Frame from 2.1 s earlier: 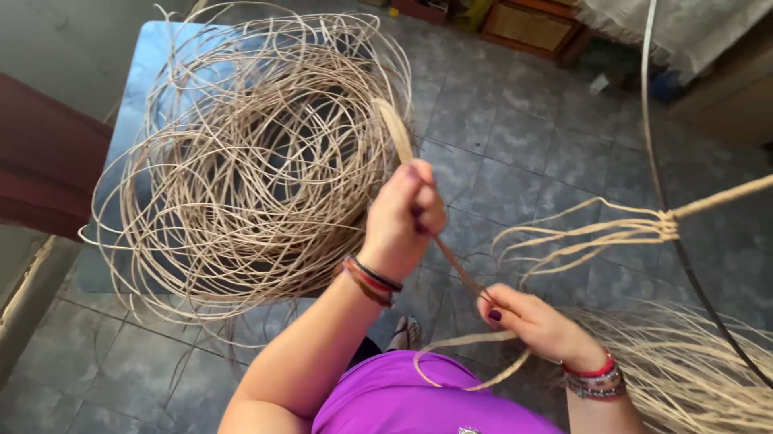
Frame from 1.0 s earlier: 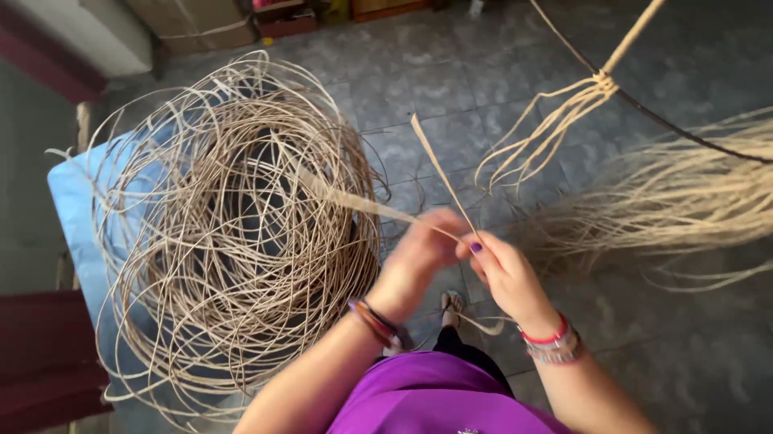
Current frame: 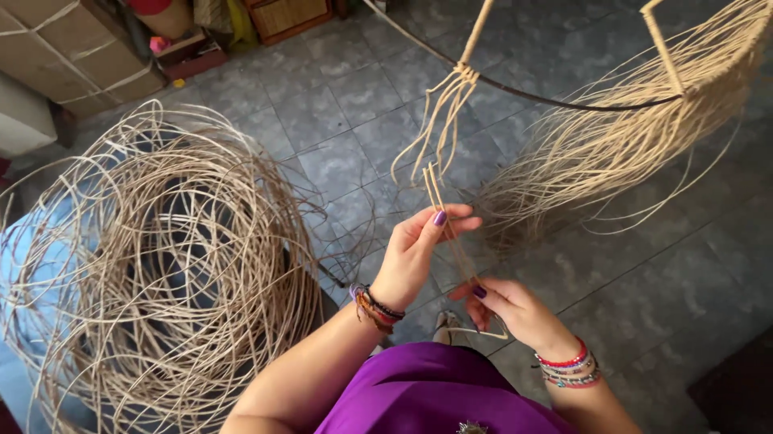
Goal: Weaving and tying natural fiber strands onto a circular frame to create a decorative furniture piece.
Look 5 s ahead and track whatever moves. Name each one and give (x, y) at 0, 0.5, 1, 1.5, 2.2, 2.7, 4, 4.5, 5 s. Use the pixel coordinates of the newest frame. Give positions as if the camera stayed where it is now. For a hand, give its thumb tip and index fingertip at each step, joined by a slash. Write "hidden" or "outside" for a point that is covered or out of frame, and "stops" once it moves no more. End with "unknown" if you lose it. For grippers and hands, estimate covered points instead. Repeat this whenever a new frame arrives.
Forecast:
tan fiber strand: (469, 275) (529, 251) (592, 244) (615, 243) (583, 241) (578, 249) (615, 221) (523, 88) (524, 137)
left hand: (444, 214)/(469, 208) (490, 192)/(513, 199) (581, 247)/(590, 230) (550, 261)/(548, 186) (563, 257)/(570, 215) (559, 265)/(563, 204) (535, 240)/(524, 206) (508, 165)/(514, 114) (519, 180)/(511, 192)
right hand: (477, 288)/(457, 297) (539, 268)/(521, 272) (598, 251)/(591, 250) (651, 246)/(640, 249) (595, 241)/(591, 245) (595, 245)/(590, 249) (658, 202)/(637, 204) (533, 87)/(529, 84) (534, 148)/(520, 145)

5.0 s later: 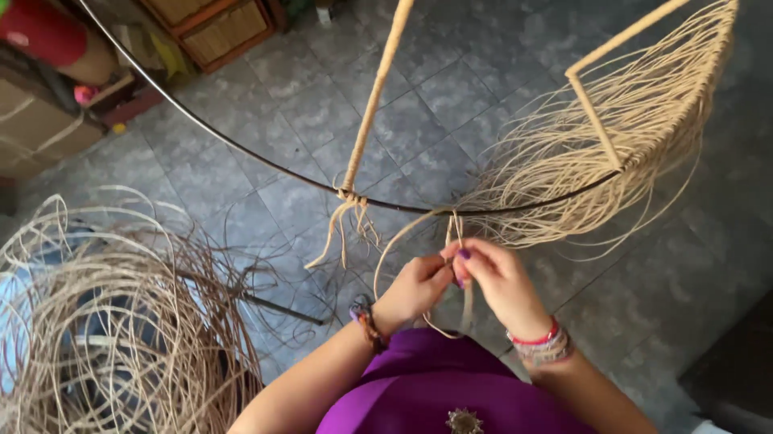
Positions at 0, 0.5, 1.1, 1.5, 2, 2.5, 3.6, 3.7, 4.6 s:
tan fiber strand: (453, 229) (480, 243) (477, 229) (471, 224) (463, 217) (450, 217) (450, 217) (457, 216) (471, 215)
left hand: (455, 274)/(449, 284) (466, 239)/(470, 236) (470, 205)/(472, 204) (459, 206)/(459, 183) (453, 243)/(469, 231) (330, 243)/(325, 260) (426, 214)/(422, 210) (370, 224)/(370, 221) (330, 229)/(333, 218)
right hand: (460, 252)/(445, 248) (478, 255)/(485, 253) (493, 233)/(489, 220) (491, 233)/(482, 228) (476, 225)/(465, 225) (462, 222)/(452, 219) (467, 223)/(459, 222) (470, 224)/(465, 228) (486, 225)/(477, 227)

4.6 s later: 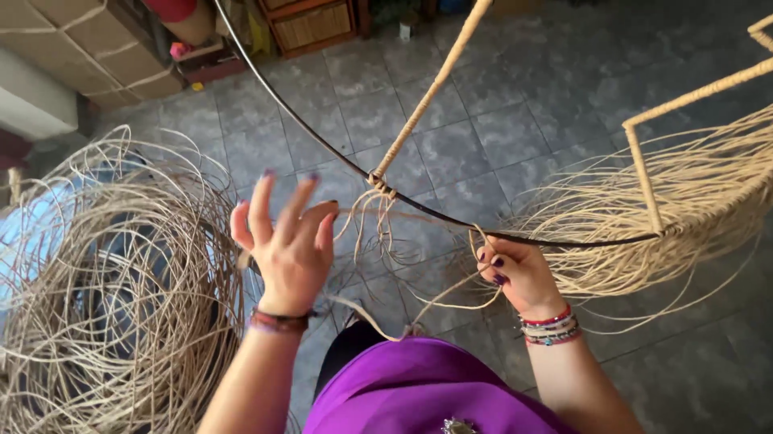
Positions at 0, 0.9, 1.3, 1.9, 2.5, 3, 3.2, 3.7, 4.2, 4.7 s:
tan fiber strand: (475, 239) (426, 288) (425, 245) (426, 242) (438, 247) (406, 246) (405, 250) (374, 238) (385, 231) (351, 186)
left hand: (337, 210)/(342, 201) (438, 259)/(463, 244) (439, 214)/(438, 247) (406, 128)/(395, 167) (427, 151)/(420, 182) (342, 259)/(342, 293) (333, 268)/(328, 297) (349, 290)/(339, 301) (350, 275)/(362, 270) (189, 337)/(207, 317)
right hand: (490, 255)/(481, 255) (460, 260)/(443, 274) (450, 261)/(435, 255) (425, 276)/(405, 286) (425, 277)/(407, 283) (415, 281)/(420, 292) (399, 248)/(398, 237) (389, 233)/(420, 244) (417, 224)/(426, 223) (253, 348)/(230, 340)

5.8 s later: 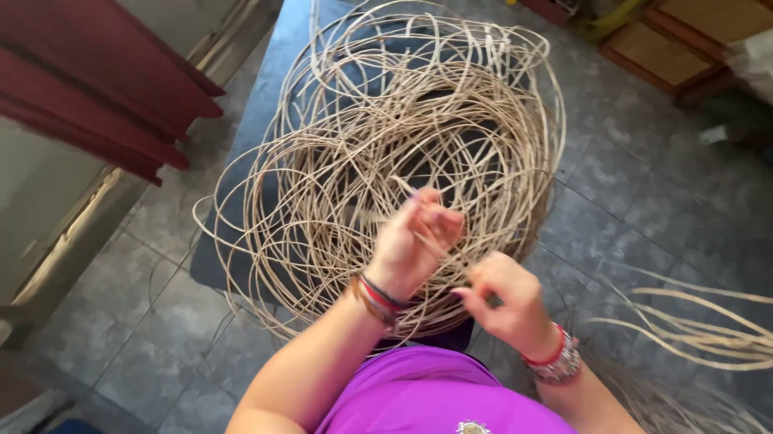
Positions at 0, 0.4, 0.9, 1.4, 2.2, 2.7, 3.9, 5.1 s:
tan fiber strand: (444, 256) (507, 303) (574, 366) (588, 401) outside outside outside outside
left hand: (418, 194)/(438, 194) (488, 237)/(490, 258) (583, 382)/(573, 375) outside/(578, 407) outside outside outside outside
right hand: (458, 288)/(477, 299) (551, 329)/(562, 292) (578, 404)/(576, 396) (606, 406)/outside outside outside outside outside

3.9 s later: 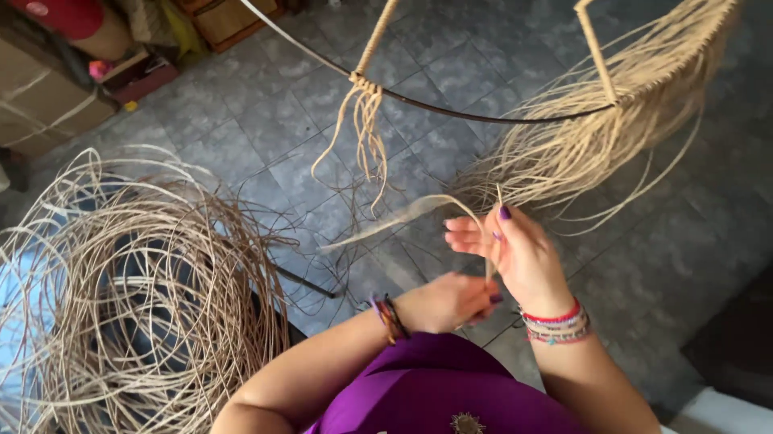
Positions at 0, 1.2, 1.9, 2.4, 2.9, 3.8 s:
tan fiber strand: (488, 268) (495, 233) (509, 223) (531, 243) (527, 218) (536, 231)
left hand: (476, 278)/(467, 290) (498, 217)/(511, 225) (467, 177)/(493, 171) (509, 249)/(503, 229) (490, 208)/(504, 181) (464, 245)/(456, 194)
right hand: (501, 209)/(498, 240) (497, 234)/(481, 249) (520, 246)/(514, 238) (549, 248)/(544, 243) (536, 222)/(537, 228) (566, 234)/(556, 236)

